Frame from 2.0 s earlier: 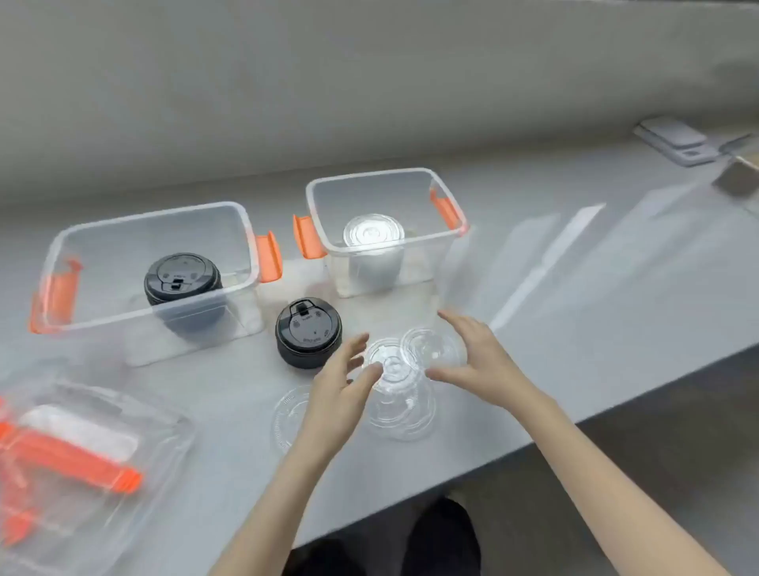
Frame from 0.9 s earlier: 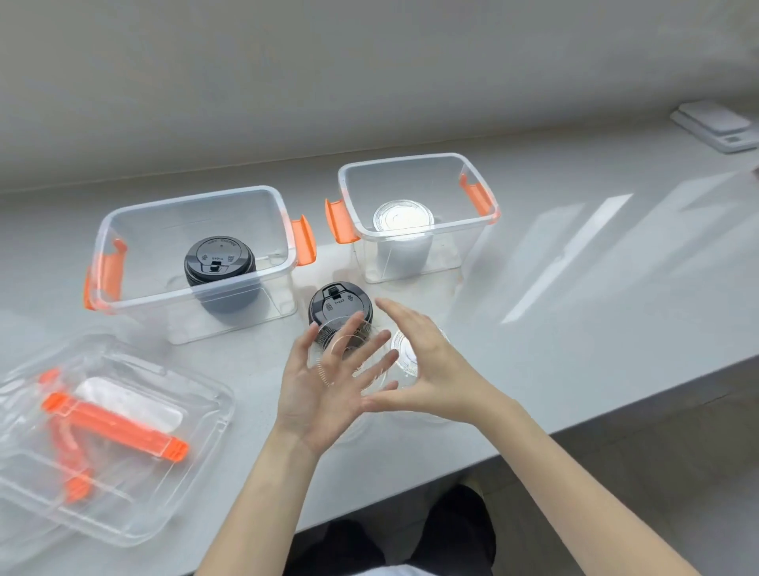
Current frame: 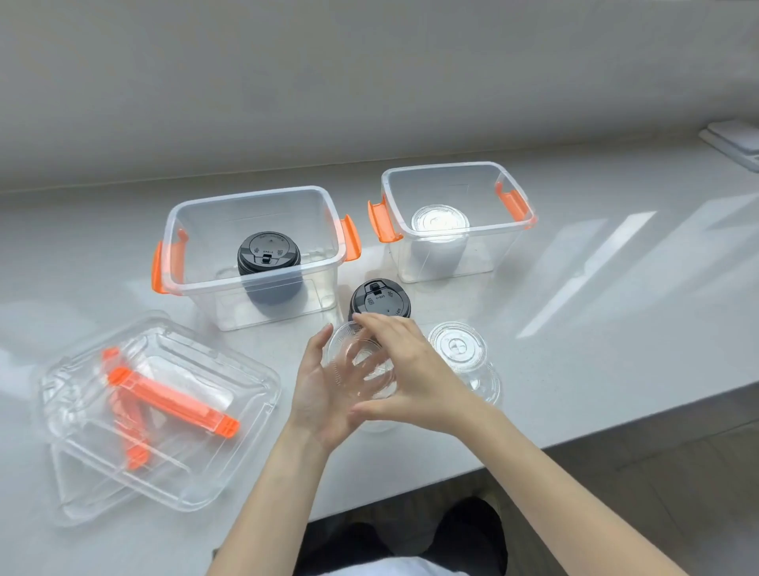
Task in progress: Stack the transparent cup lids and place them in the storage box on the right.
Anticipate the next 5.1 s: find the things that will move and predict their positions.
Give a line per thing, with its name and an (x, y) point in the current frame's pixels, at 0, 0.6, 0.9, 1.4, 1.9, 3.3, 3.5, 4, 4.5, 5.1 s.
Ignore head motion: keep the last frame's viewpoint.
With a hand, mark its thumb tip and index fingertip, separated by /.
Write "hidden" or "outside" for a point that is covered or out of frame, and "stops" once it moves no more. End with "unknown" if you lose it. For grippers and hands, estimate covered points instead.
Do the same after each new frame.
transparent cup lid: (352, 359) (287, 384) (327, 375) (364, 370) (386, 379) (374, 377) (382, 362) (434, 257) (453, 183) (441, 214)
transparent cup lid: (377, 406) (372, 388) (356, 361) hidden hidden hidden hidden hidden hidden hidden
small stack of transparent cup lids: (458, 349) (458, 349) (458, 349) (458, 349) (458, 351) (376, 370) (382, 355) hidden hidden hidden
transparent cup lid: (473, 387) (473, 387) (473, 387) hidden hidden (464, 364) (425, 329) hidden hidden hidden
left hand: (344, 324)/(381, 330) (267, 355)/(301, 352) (309, 340)/(344, 341) (344, 341)/(380, 345) (369, 350)/(401, 355) (357, 344)/(393, 352) (364, 327)/(401, 332) (411, 235)/(441, 228) (437, 176)/(430, 172) (429, 207)/(410, 204)
right hand: (348, 410)/(352, 312) (366, 426)/(369, 348) (349, 404)/(354, 317) (433, 393)/(453, 323) (440, 383)/(468, 351) (443, 393)/(467, 330) (406, 373)/(423, 293) (456, 246)/(461, 215) (475, 177)/(473, 175) (460, 199)/(455, 199)

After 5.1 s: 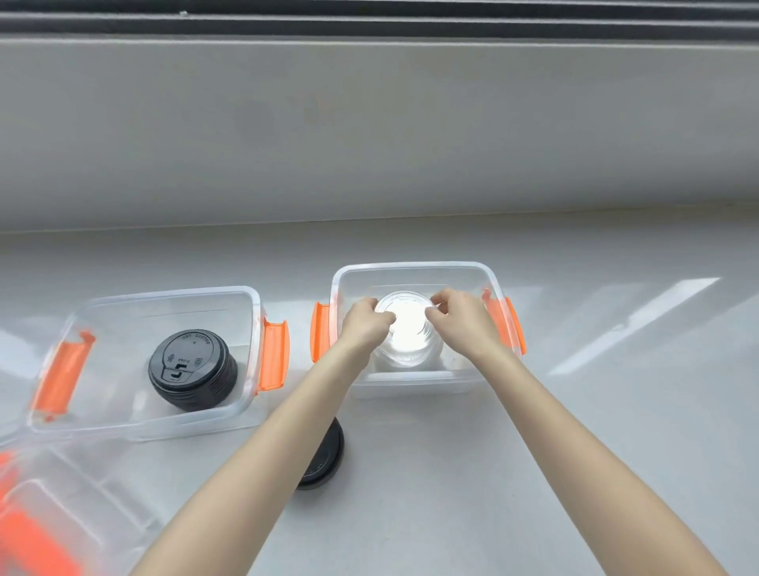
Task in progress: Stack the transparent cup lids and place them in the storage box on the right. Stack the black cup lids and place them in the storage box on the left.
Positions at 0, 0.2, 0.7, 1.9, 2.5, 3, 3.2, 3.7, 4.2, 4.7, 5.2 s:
stack of black cup lids: (313, 451) (313, 451) (313, 451) (169, 344) (178, 344) (168, 350) stops
left hand: (391, 315)/(376, 299) (390, 306)/(371, 288) (273, 450)/(284, 465) (118, 346)/(126, 337) (147, 341)/(156, 338) (148, 343)/(161, 344) (151, 345)/(163, 344) (164, 333)/(173, 346) (165, 332)/(174, 349) (207, 290)/(227, 292) (393, 297)/(385, 304)
right hand: (433, 306)/(432, 298) (438, 296)/(437, 289) (348, 403)/(345, 416) (184, 324)/(208, 324) (195, 336)/(199, 348) (179, 339)/(188, 350) (184, 342)/(188, 349) (177, 333)/(170, 343) (176, 332)/(174, 344) (262, 275)/(250, 278) (435, 301)/(444, 289)

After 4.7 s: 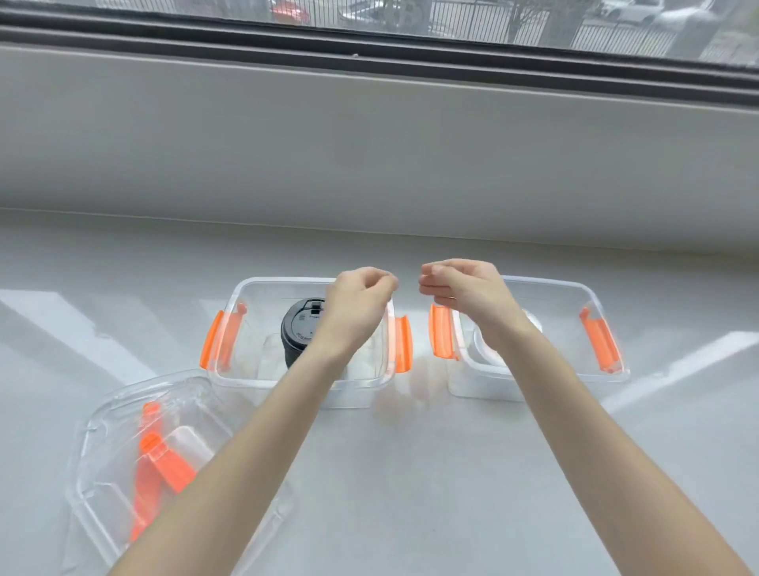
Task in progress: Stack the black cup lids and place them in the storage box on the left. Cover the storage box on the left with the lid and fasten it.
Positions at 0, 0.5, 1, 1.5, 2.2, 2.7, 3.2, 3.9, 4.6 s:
clear box lid with orange handle: (184, 477) (184, 477) (184, 477) (184, 477) (184, 477) (184, 477) (184, 477) (184, 477) (190, 494)
left hand: (392, 278)/(404, 282) (523, 305)/(503, 313) (516, 313)/(498, 322) (520, 313)/(497, 322) (514, 307)/(501, 302) (518, 290)/(501, 300) (519, 295)/(503, 305) (298, 335)/(324, 328) (104, 477)/(77, 456)
right hand: (431, 271)/(418, 272) (551, 315)/(551, 306) (539, 342)/(533, 340) (537, 329)/(529, 333) (540, 314)/(534, 321) (533, 321)/(530, 334) (534, 315)/(530, 332) (366, 344)/(349, 347) (277, 456)/(272, 457)

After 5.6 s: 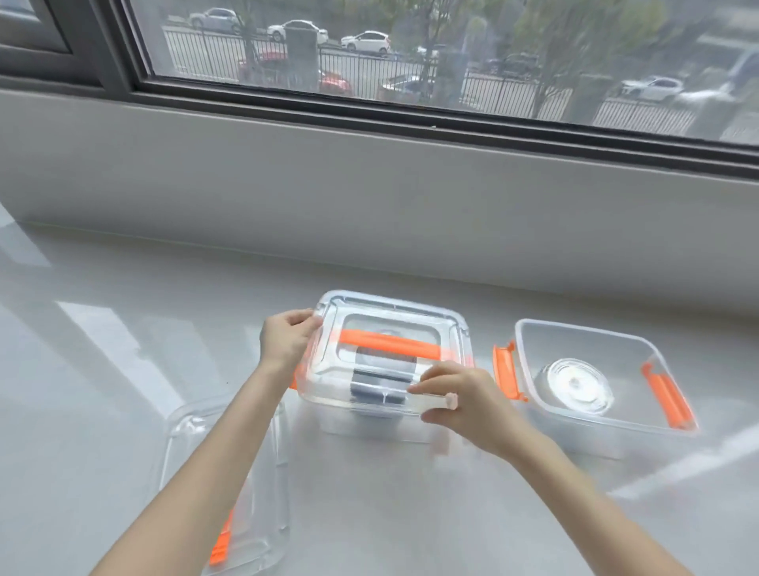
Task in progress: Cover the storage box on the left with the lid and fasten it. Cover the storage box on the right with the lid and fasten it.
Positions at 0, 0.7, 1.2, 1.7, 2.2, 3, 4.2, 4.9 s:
clear box lid with orange handle: (228, 487) (228, 487) (228, 487) (228, 487) (228, 487) (223, 488) (606, 351) (604, 369)
left hand: (323, 319)/(322, 315) (327, 338)/(299, 356) (317, 330)/(312, 346) (319, 329)/(312, 345) (323, 339)/(325, 349) (188, 490)/(179, 478) (512, 300)/(530, 315) (535, 340)/(539, 342)
right hand: (423, 414)/(406, 391) (457, 360)/(476, 370) (446, 363)/(469, 384) (468, 367)/(466, 367) (469, 355)/(464, 354) (292, 493)/(294, 494) (694, 404)/(676, 369) (651, 430)/(634, 409)

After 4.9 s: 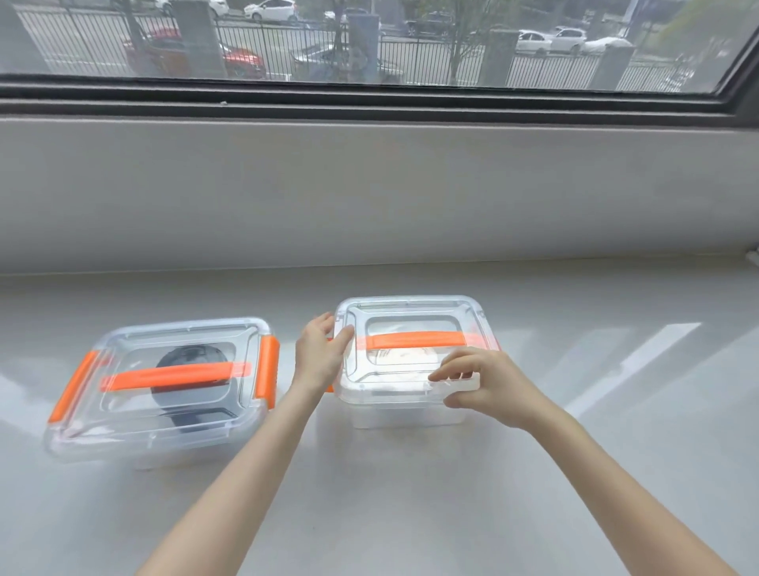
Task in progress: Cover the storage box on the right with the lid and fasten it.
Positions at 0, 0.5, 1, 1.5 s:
left hand: (350, 326)/(354, 327) (354, 338)/(315, 335) (345, 344)/(339, 354) (336, 338)/(329, 335)
right hand: (445, 401)/(428, 383) (477, 340)/(480, 319) (476, 352)/(484, 359) (483, 348)/(486, 337)

